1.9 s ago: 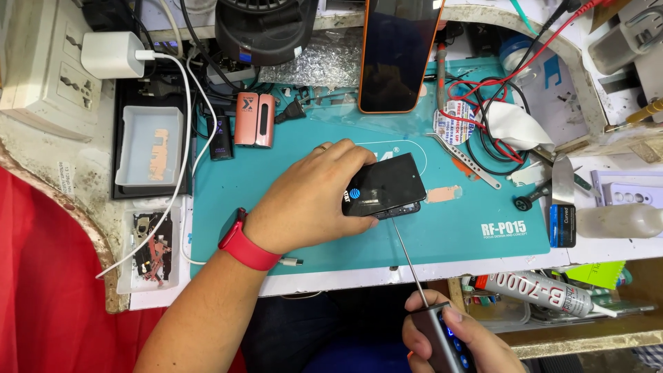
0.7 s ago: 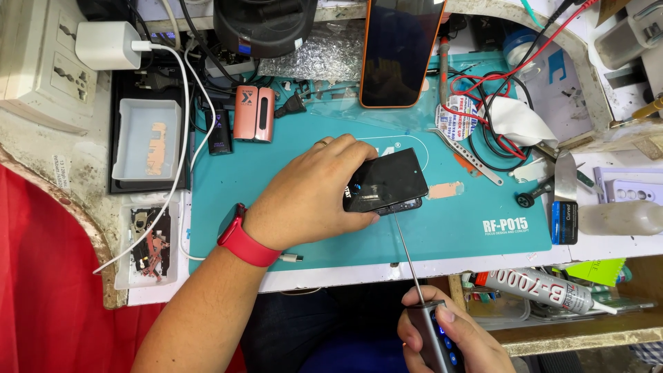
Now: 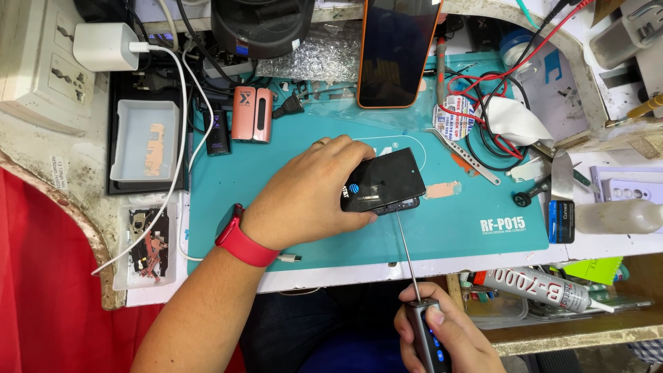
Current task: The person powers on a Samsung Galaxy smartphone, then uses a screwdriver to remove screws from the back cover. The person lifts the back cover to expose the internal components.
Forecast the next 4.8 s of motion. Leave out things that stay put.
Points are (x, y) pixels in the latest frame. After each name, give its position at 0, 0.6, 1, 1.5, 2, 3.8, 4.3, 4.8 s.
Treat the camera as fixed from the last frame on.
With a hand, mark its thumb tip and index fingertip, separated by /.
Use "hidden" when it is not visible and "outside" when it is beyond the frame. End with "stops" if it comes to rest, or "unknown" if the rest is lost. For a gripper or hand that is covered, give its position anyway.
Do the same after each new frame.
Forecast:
black smartphone display panel: (380, 180) (380, 180) (380, 180) (380, 180) (379, 180) (355, 192) stops
gray electric screwdriver: (428, 334) (424, 332) (425, 331) (430, 329) (444, 322) hidden hidden hidden
left hand: (371, 222)/(370, 164) (370, 220)/(371, 163) (370, 221)/(370, 163) (370, 221)/(370, 165) (370, 222)/(369, 165) outside outside outside
right hand: (430, 310)/(403, 299) (424, 309)/(401, 294) (426, 308)/(403, 291) (432, 304)/(409, 287) (441, 295)/(419, 281) unknown

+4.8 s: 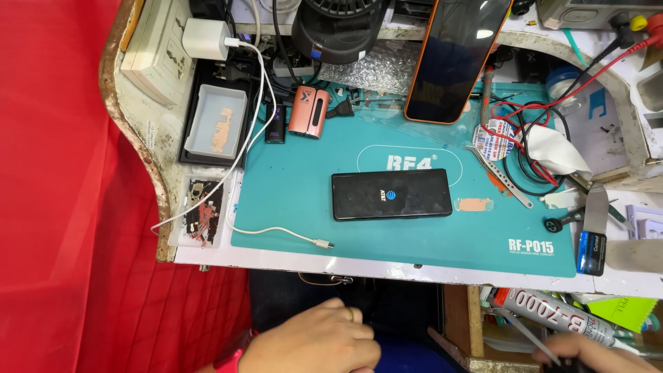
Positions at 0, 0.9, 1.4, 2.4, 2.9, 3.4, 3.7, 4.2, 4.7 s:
black smartphone display panel: (392, 194) (396, 192) (397, 189) (396, 179) stops
gray electric screwdriver: hidden (498, 283) (515, 267) (387, 334) (381, 337) (376, 335) (377, 336) (377, 337) (385, 336)
left hand: (371, 364)/(360, 358) (382, 226)/(394, 170) (369, 221)/(389, 168) (378, 206)/(384, 156) stops

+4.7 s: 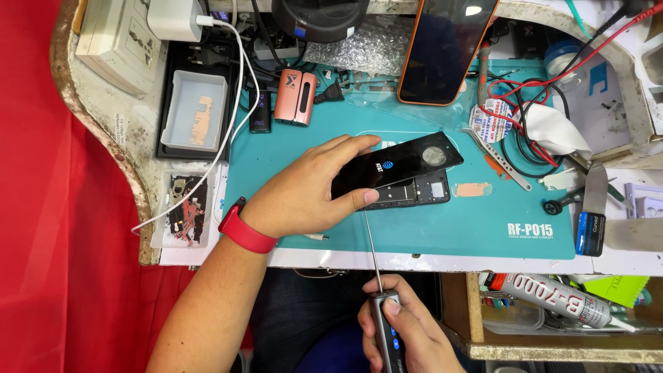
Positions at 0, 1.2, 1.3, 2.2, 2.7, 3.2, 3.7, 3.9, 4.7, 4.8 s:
gray electric screwdriver: (390, 329) (400, 330) (399, 330) (397, 329) (398, 329) (398, 328) (403, 330) (406, 330) (412, 329) (413, 328)
right hand: (387, 300)/(366, 292) (401, 299)/(374, 293) (400, 300)/(374, 292) (395, 301)/(375, 290) (397, 301)/(377, 289) (399, 302)/(380, 287) (401, 301)/(380, 292) (405, 301)/(382, 292) (412, 302)/(391, 287) (415, 301)/(392, 287)

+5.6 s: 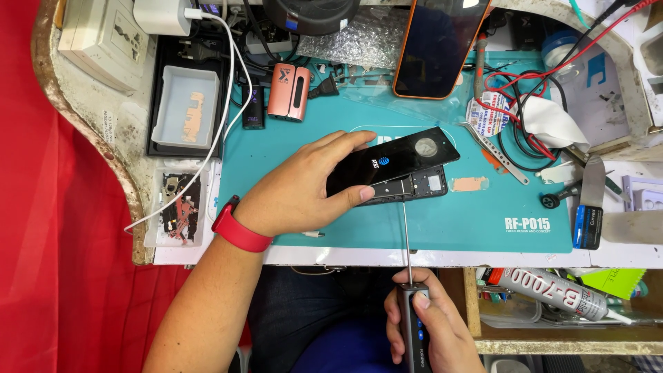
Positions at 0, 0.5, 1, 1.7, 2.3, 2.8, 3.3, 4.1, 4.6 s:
black smartphone display panel: (391, 161) (390, 161) (390, 160) (390, 160) (390, 176) (384, 180) stops
gray electric screwdriver: (415, 322) (419, 321) (422, 321) (427, 321) (472, 347) (455, 360) (462, 356) (473, 348) (467, 361)
left hand: (373, 191)/(377, 136) (372, 191)/(377, 136) (372, 190)/(377, 136) (373, 189)/(377, 136) (369, 212)/(386, 150) (400, 331)/(389, 338) (345, 336)/(310, 348) (385, 291)/(370, 295) (371, 340)/(356, 346)
right hand: (417, 294)/(395, 281) (422, 294)/(397, 278) (425, 293)/(399, 276) (433, 293)/(407, 274) (481, 337)/(438, 313) outside/(458, 363) unknown

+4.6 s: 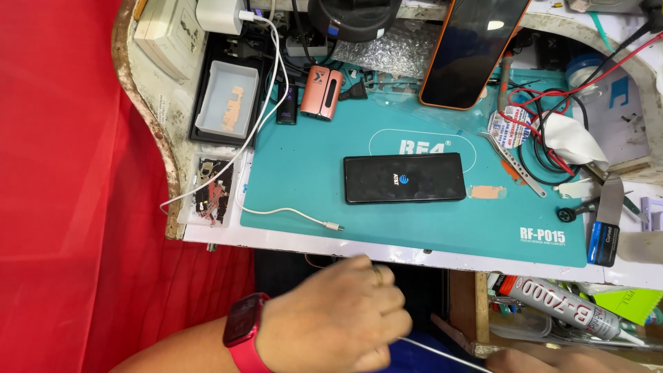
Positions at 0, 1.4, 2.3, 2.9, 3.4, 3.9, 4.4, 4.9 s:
black smartphone display panel: (404, 178) (407, 177) (408, 180) (407, 169) stops
gray electric screwdriver: (471, 365) (516, 264) (532, 247) (457, 332) (407, 320) (419, 317) (450, 277) (451, 262)
left hand: (382, 325)/(368, 328) (383, 210)/(395, 159) (371, 209)/(387, 164) (377, 187)/(385, 168) (372, 171)/(383, 165) stops
right hand: outside (511, 224)/(469, 191) (538, 203)/(476, 187) (456, 316)/(426, 288) (389, 287)/(369, 289) (400, 296)/(382, 290) (411, 268)/(403, 272) (415, 258)/(411, 264)

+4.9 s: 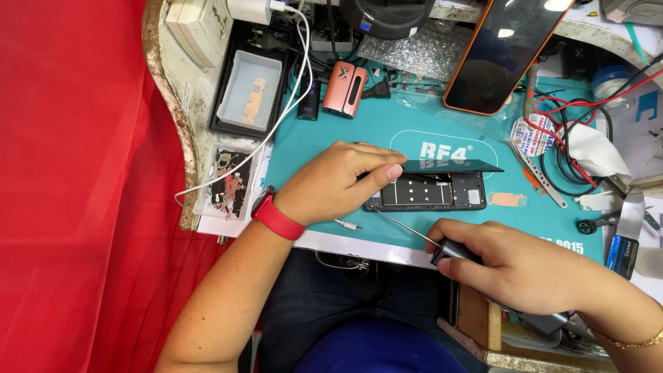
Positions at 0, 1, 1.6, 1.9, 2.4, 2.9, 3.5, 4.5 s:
gray electric screwdriver: (474, 267) (473, 256) (465, 255) (461, 251) (461, 249) (461, 256) (462, 255) (389, 331)
right hand: (437, 261)/(432, 267) (436, 248)/(430, 254) (426, 243)/(424, 249) (425, 237)/(421, 244) (426, 231)/(418, 238) (426, 244)/(421, 249) (427, 239)/(425, 246) (387, 298)/(366, 292)

